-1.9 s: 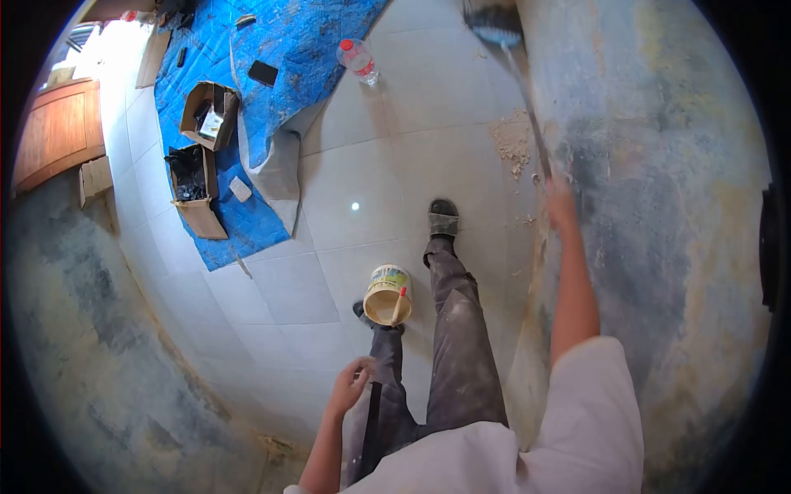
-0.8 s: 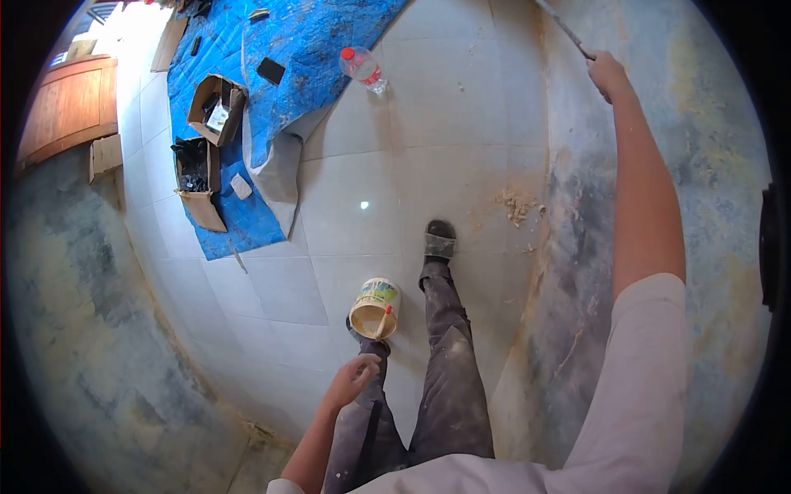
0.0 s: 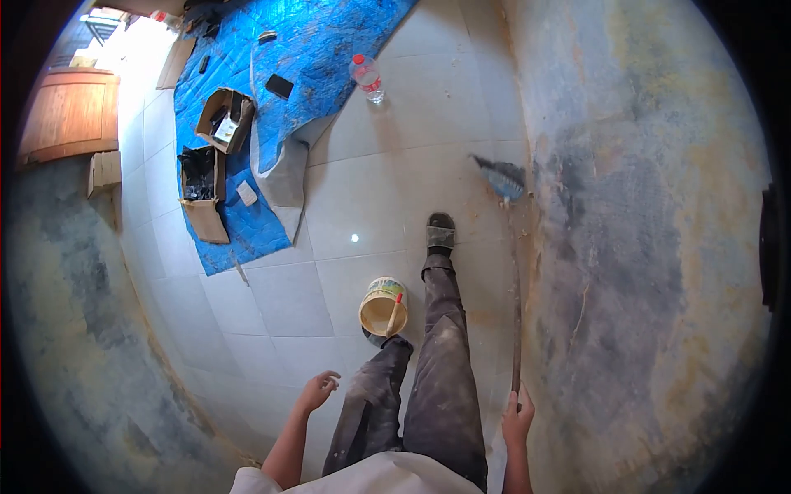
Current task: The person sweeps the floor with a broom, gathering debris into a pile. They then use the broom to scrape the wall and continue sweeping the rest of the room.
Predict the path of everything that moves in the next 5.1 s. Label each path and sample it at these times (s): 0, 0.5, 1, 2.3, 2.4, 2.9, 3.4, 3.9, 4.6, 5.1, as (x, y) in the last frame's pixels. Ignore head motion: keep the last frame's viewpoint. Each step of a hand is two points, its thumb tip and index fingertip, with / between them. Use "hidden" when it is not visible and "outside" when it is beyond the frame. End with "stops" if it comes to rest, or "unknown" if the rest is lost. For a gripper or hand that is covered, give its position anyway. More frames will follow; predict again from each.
long-handled broom with blue head: (515, 272) (520, 19) (547, 61) (515, 27) (516, 36) (534, 263) (531, 112) (478, 136) (529, 306) (514, 222)
left hand: (334, 383)/(339, 377) (374, 329)/(380, 323) (381, 349)/(386, 344) (415, 308)/(420, 304) (410, 318)/(414, 314) (362, 388)/(367, 382) (373, 358)/(376, 353) (390, 320)/(392, 314) (379, 367)/(380, 361) (526, 304)/(520, 306)
right hand: (514, 390)/(518, 380) (543, 50)/(547, 51) (586, 116)/(592, 123) (543, 56)/(538, 42) (547, 75)/(541, 58) (553, 352)/(558, 329) (563, 200)/(563, 183) (496, 200)/(498, 214) (529, 410)/(532, 415) (527, 370)/(530, 371)

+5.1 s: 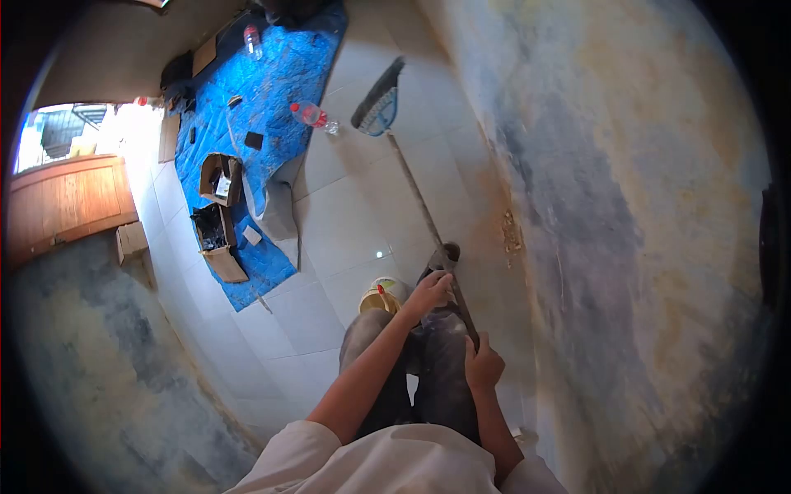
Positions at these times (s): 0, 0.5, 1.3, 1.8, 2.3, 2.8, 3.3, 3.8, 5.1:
long-handled broom with blue head: (420, 204) (427, 199) (378, 175) (354, 164) (354, 65) (400, 127) (369, 82) (436, 174) (438, 224)

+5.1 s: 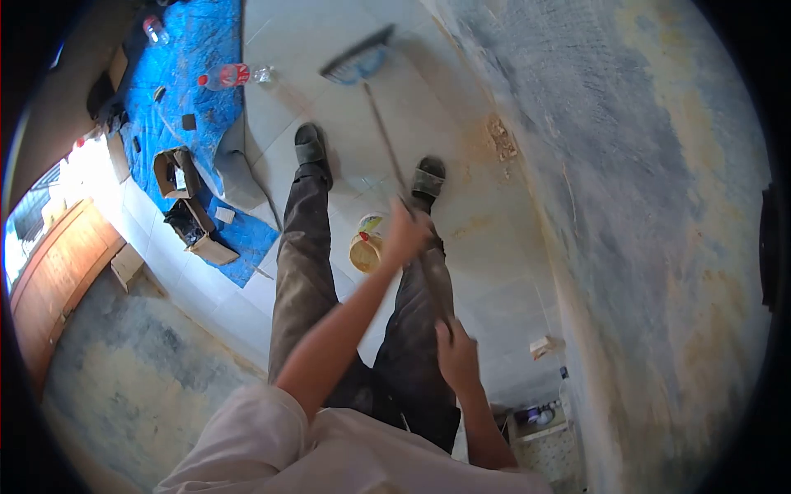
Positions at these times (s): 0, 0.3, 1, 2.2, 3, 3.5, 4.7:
long-handled broom with blue head: (395, 167) (323, 106) (347, 285) (479, 342) (467, 293) (458, 315) (465, 299)
left hand: (422, 214)/(404, 200) (335, 135)/(320, 113) (386, 328)/(392, 308) (455, 367)/(463, 359) (440, 311)/(443, 309) (442, 329)/(454, 320) (444, 303)/(452, 291)
right hand: (441, 321)/(442, 317) (365, 204)/(367, 205) (381, 401)/(384, 392) (443, 420)/(444, 407) (436, 376)/(435, 363) (435, 395)/(438, 381) (445, 380)/(450, 366)

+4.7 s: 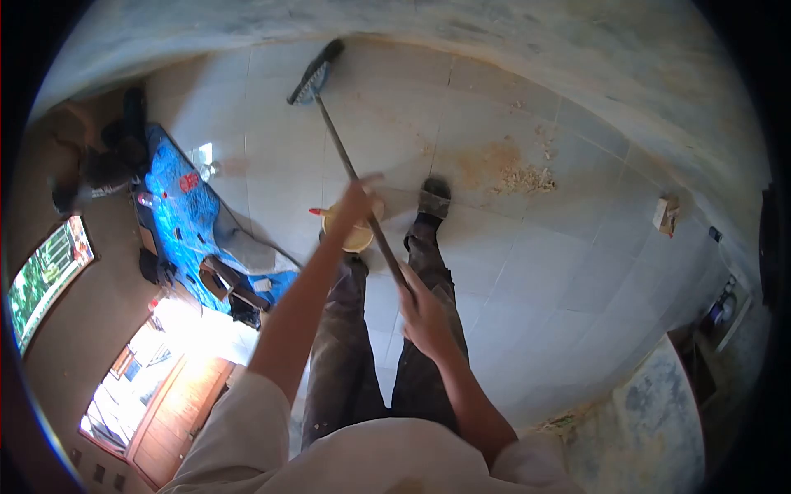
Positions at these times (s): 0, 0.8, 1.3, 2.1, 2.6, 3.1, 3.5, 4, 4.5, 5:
long-handled broom with blue head: (347, 164) (417, 284) (422, 293) (508, 262) (529, 344) (499, 260) (520, 399) (521, 419) (602, 307) (565, 357)
left hand: (379, 201)/(382, 182) (441, 302)/(447, 285) (441, 293)/(444, 287) (497, 257)/(496, 251) (515, 372)/(511, 370) (487, 258)/(469, 231) (511, 421)/(513, 400) (428, 412)/(437, 402) (316, 407)/(320, 398) (462, 350)/(475, 317)
right hand: (405, 295)/(405, 269) (440, 403)/(440, 384) (456, 378)/(456, 361) (511, 366)/(521, 348) (503, 447)/(509, 432) (503, 368)/(513, 346) (505, 470)/(513, 457) (511, 441)/(511, 439) (561, 364)/(568, 348) (539, 404)/(530, 406)

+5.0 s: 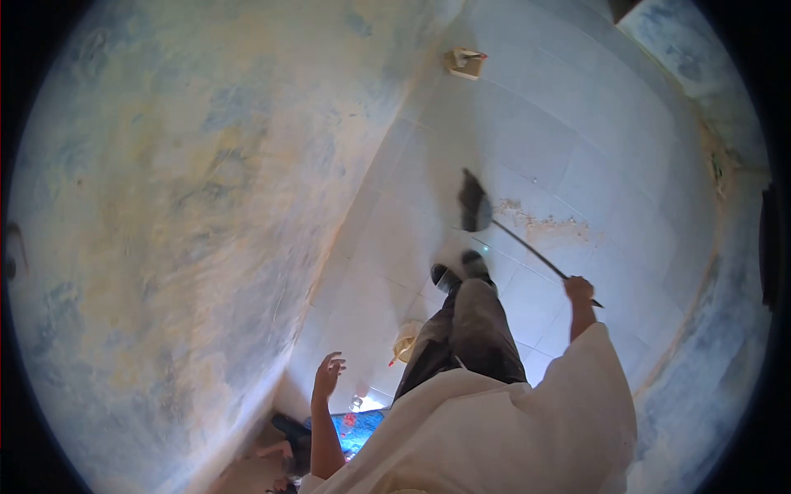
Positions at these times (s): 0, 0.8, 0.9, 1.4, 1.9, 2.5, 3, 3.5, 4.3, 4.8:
long-handled broom with blue head: (525, 245) (438, 162) (435, 152) (558, 154) (521, 196) (636, 211) (583, 263) (556, 250) (696, 216) (639, 221)
left hand: (339, 364)/(340, 353) (307, 317)/(311, 309) (306, 323)/(309, 314) (268, 268)/(272, 259) (295, 218)/(303, 215) (430, 129)/(434, 132) (509, 46)/(509, 52) (647, 65)/(646, 71) (636, 71)/(629, 73) (622, 53)/(616, 57)
right hand: (564, 280)/(571, 285) (493, 181)/(505, 186) (479, 167)/(488, 172) (571, 186)/(575, 193) (540, 238)/(547, 250) (625, 241)/(619, 249) (549, 284)/(530, 290) (532, 249)/(516, 250) (686, 222)/(680, 224) (629, 228)/(611, 236)

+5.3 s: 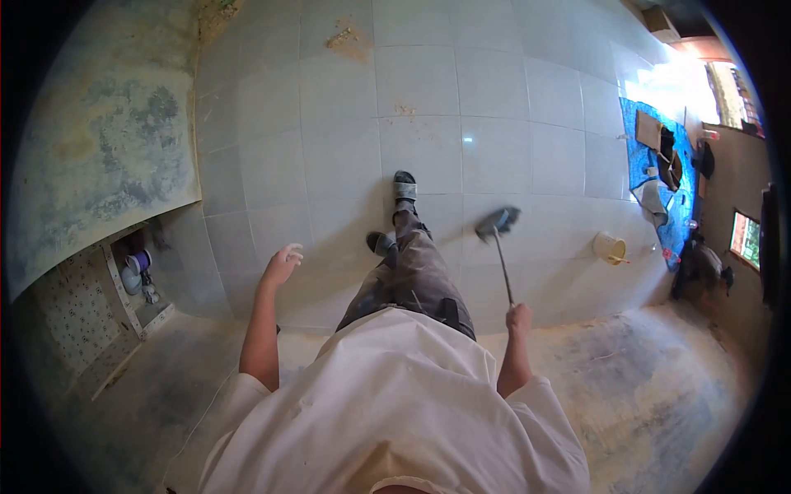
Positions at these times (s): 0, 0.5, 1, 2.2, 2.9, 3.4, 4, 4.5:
long-handled broom with blue head: (503, 266) (354, 65) (411, 149) (238, 79) (286, 231) (288, 243) (185, 66) (276, 192)
left hand: (298, 260)/(300, 251) (291, 303)/(295, 297) (246, 254)/(252, 248) (141, 162)/(147, 157) (156, 186)/(162, 182) (145, 177)/(152, 175) (130, 135)/(136, 133) (148, 135)/(155, 133)
right hand: (511, 304)/(515, 312) (370, 87)/(376, 90) (447, 218)/(459, 238) (245, 111)/(249, 115) (283, 294)/(287, 310) (279, 278)/(279, 281) (191, 88)/(195, 93) (264, 250)/(269, 270)

